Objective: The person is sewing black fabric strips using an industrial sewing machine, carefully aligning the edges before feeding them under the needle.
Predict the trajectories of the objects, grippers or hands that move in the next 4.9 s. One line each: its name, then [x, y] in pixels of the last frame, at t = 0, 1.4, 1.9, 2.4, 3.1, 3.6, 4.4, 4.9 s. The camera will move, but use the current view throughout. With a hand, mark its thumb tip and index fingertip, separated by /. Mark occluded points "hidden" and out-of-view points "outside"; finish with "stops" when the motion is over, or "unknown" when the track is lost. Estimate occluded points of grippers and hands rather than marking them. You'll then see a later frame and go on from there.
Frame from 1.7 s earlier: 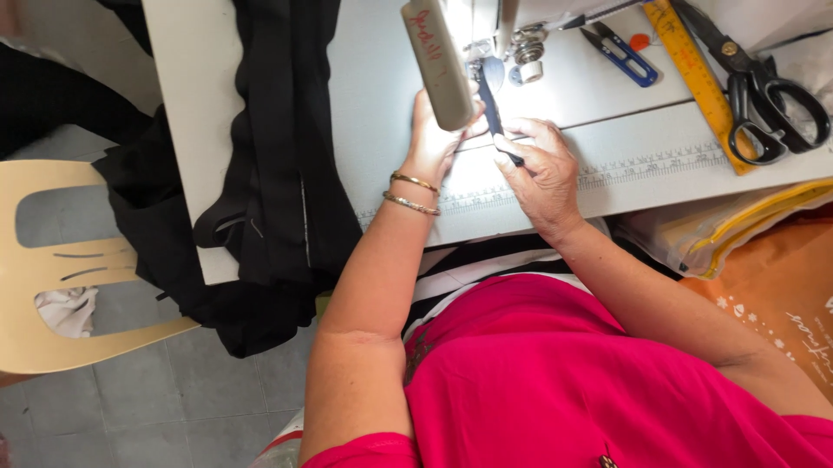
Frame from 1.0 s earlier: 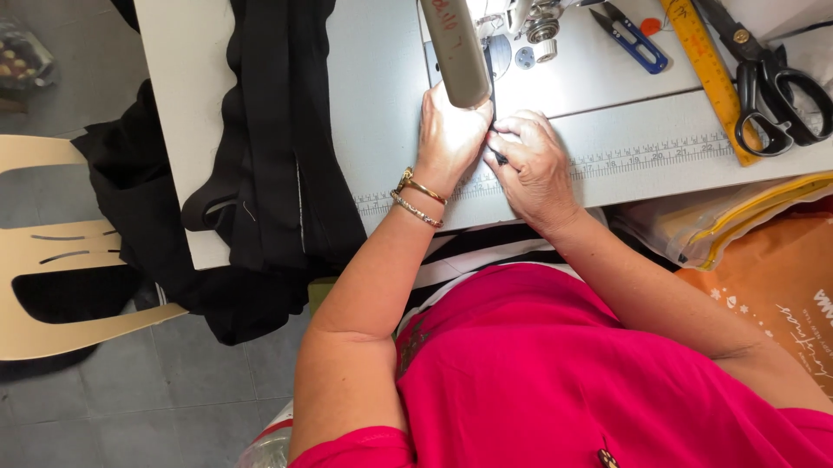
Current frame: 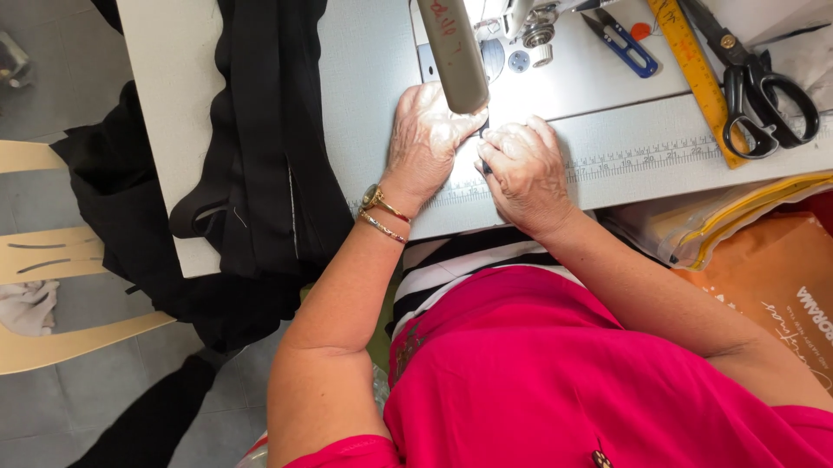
left hand: [478, 116]/[492, 115] [470, 135]/[471, 150] [480, 151]/[479, 153] [476, 144]/[473, 149] [454, 102]/[467, 106] [454, 101]/[464, 106] [448, 97]/[465, 98] [454, 97]/[468, 96]
right hand: [480, 157]/[481, 153] [524, 134]/[483, 121] [502, 134]/[477, 138] [490, 133]/[469, 129] [506, 97]/[494, 63] [496, 86]/[492, 65] [498, 96]/[493, 68] [506, 100]/[487, 79]

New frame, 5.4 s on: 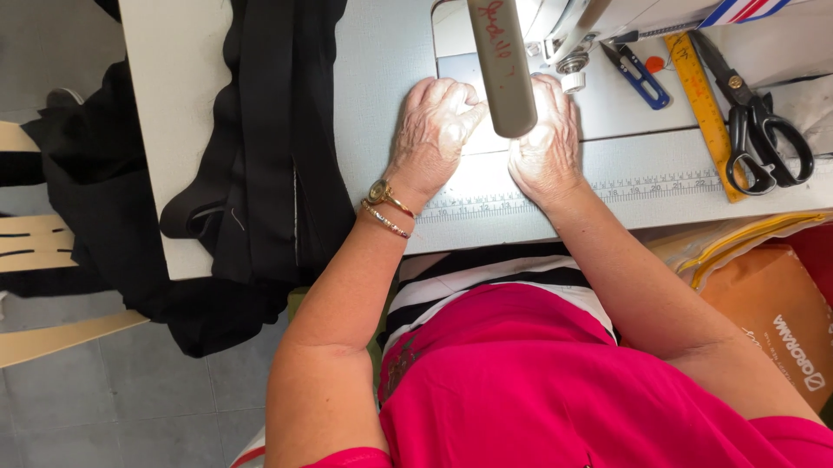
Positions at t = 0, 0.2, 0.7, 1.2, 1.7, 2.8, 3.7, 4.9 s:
long black fabric strip: hidden hidden hidden hidden [254, 57] [272, 89] [373, 137] [492, 167]
left hand: [477, 110]/[483, 111] [480, 113]/[488, 108] [285, 99]/[298, 83] [284, 95]/[265, 105] [253, 108]/[275, 102] [265, 141]/[284, 146] [389, 204]/[394, 202] [520, 220]/[513, 226]
right hand: [520, 111]/[520, 84] [519, 112]/[520, 82] [516, 128]/[490, 101] [508, 129]/[498, 110] [511, 129]/[499, 108] [517, 129]/[502, 106] [501, 142]/[495, 154] [536, 218]/[529, 182]

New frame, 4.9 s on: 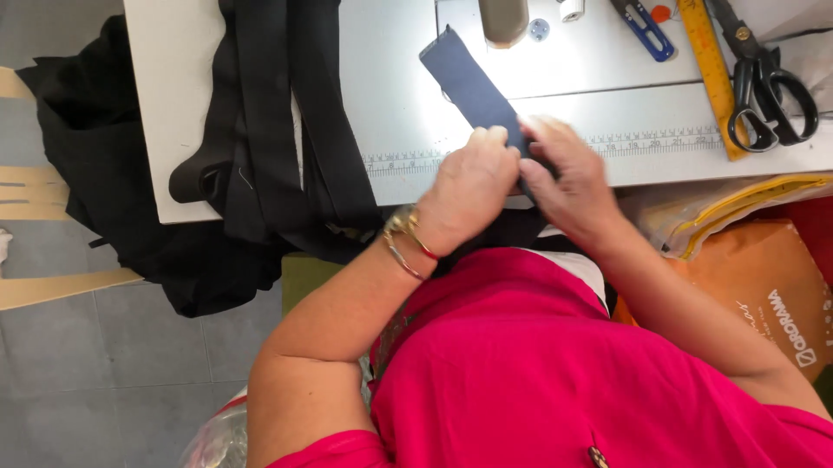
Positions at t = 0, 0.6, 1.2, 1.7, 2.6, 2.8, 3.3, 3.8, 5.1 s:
long black fabric strip: [484, 110] [499, 137] [514, 117] [527, 120] [528, 114] [525, 112] [515, 109] [506, 117] [523, 141]
left hand: [512, 170]/[505, 175] [475, 69]/[465, 69] [460, 112]/[521, 99] [512, 100]/[494, 112] [517, 93]/[481, 95] [501, 100]/[477, 108] [489, 100]/[460, 97] [486, 109]/[500, 70] [511, 115]/[522, 102]
right hand: [526, 162]/[520, 122] [514, 148]/[531, 120] [527, 136]/[524, 138] [529, 130]/[528, 128] [518, 133]/[511, 121] [521, 136]/[514, 118] [513, 134]/[513, 126] [512, 137]/[517, 117] [543, 118]/[514, 113]

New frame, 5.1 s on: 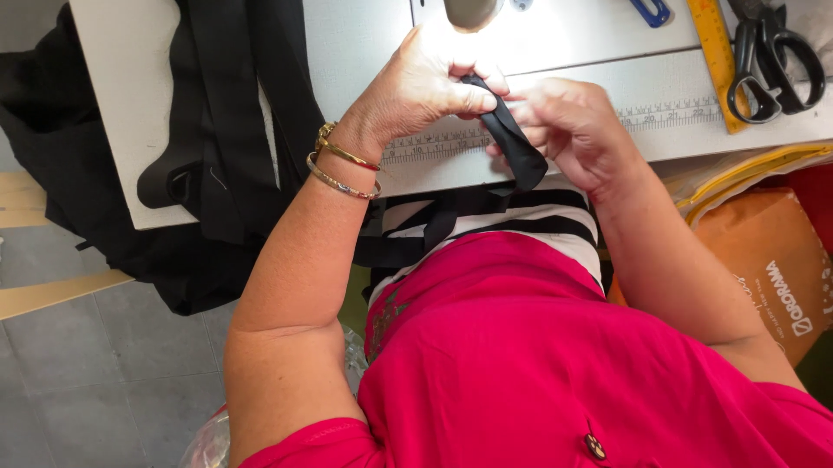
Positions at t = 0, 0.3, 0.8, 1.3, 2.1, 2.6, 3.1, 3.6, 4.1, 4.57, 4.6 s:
long black fabric strip: [508, 133] [504, 128] [498, 115] [498, 122] [491, 97] [494, 98] [487, 95] [485, 97] [476, 95] stops
left hand: [493, 106]/[505, 90] [491, 102]/[503, 88] [479, 92]/[481, 94] [478, 101]/[486, 98] [467, 77]/[450, 60] [467, 80]/[453, 72] [468, 80]/[447, 75] [478, 64]/[443, 74] [451, 78]/[462, 85] [463, 76]/[461, 94] [467, 76]/[466, 99]
right hand: [527, 107]/[499, 100] [498, 123]/[484, 137] [506, 131]/[494, 126] [512, 115]/[501, 146] [511, 101]/[503, 91] [518, 98]/[515, 112] [495, 108]/[507, 109] [503, 106]/[510, 112] [500, 119]/[491, 118] [491, 126]/[485, 122] [487, 128]/[482, 121]

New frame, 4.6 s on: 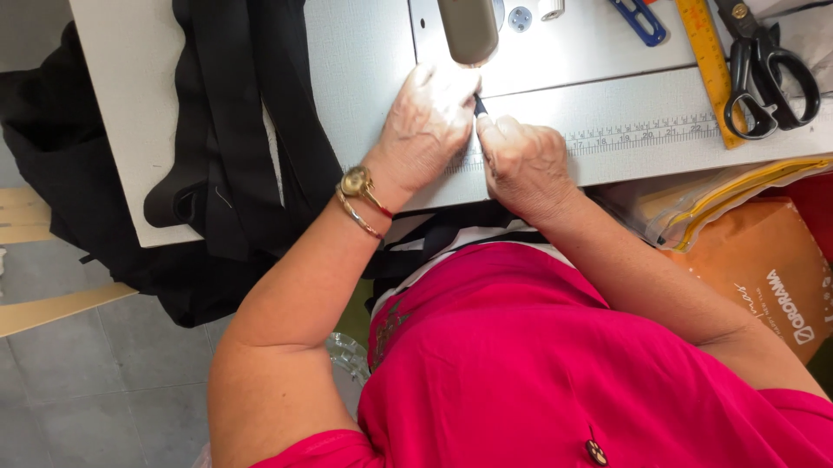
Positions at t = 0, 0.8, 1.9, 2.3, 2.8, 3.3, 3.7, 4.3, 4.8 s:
long black fabric strip: [479, 108] [478, 160] [487, 148] [490, 147] [489, 149] [494, 140] [505, 130] [497, 127] [498, 147]
left hand: [470, 89]/[468, 112] [464, 113]/[484, 96] [465, 74]/[481, 64] [470, 77]/[484, 53] [469, 73]/[483, 46] [463, 63]/[465, 59] [457, 85]/[461, 60] [495, 99]/[473, 59] [489, 109]/[473, 94]
right hand: [490, 138]/[484, 131] [495, 85]/[490, 85] [487, 56]/[476, 6] [488, 45]/[474, 1] [483, 51]/outside [517, 86]/[520, 27] [500, 154]/[492, 113] [506, 172]/[502, 138] [492, 81]/[508, 105]

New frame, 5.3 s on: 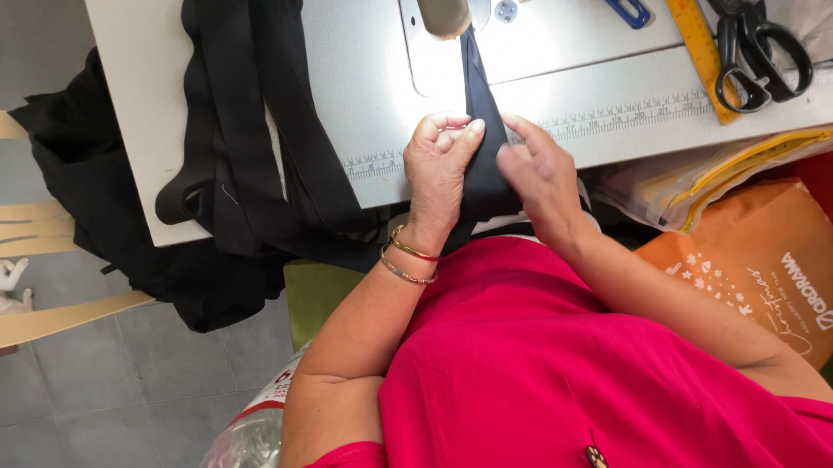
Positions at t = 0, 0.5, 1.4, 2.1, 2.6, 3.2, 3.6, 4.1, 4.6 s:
long black fabric strip: [484, 137] [490, 138] [486, 119] [478, 76] [473, 83] [470, 73] [472, 89] [493, 164] [492, 140]
left hand: [477, 126]/[465, 122] [488, 143]/[472, 122] [495, 155]/[482, 154] [469, 102]/[480, 106] [472, 135]/[475, 130] [468, 134]/[473, 128] [463, 119]/[470, 115] [458, 61]/[468, 44] [446, 70]/[451, 82]
right hand: [509, 148]/[511, 120] [504, 191]/[504, 153] [488, 140]/[489, 133] [497, 144]/[489, 91] [488, 145]/[484, 107] [466, 140]/[477, 150] [468, 127]/[483, 144] [473, 93]/[490, 118] [483, 99]/[473, 60]

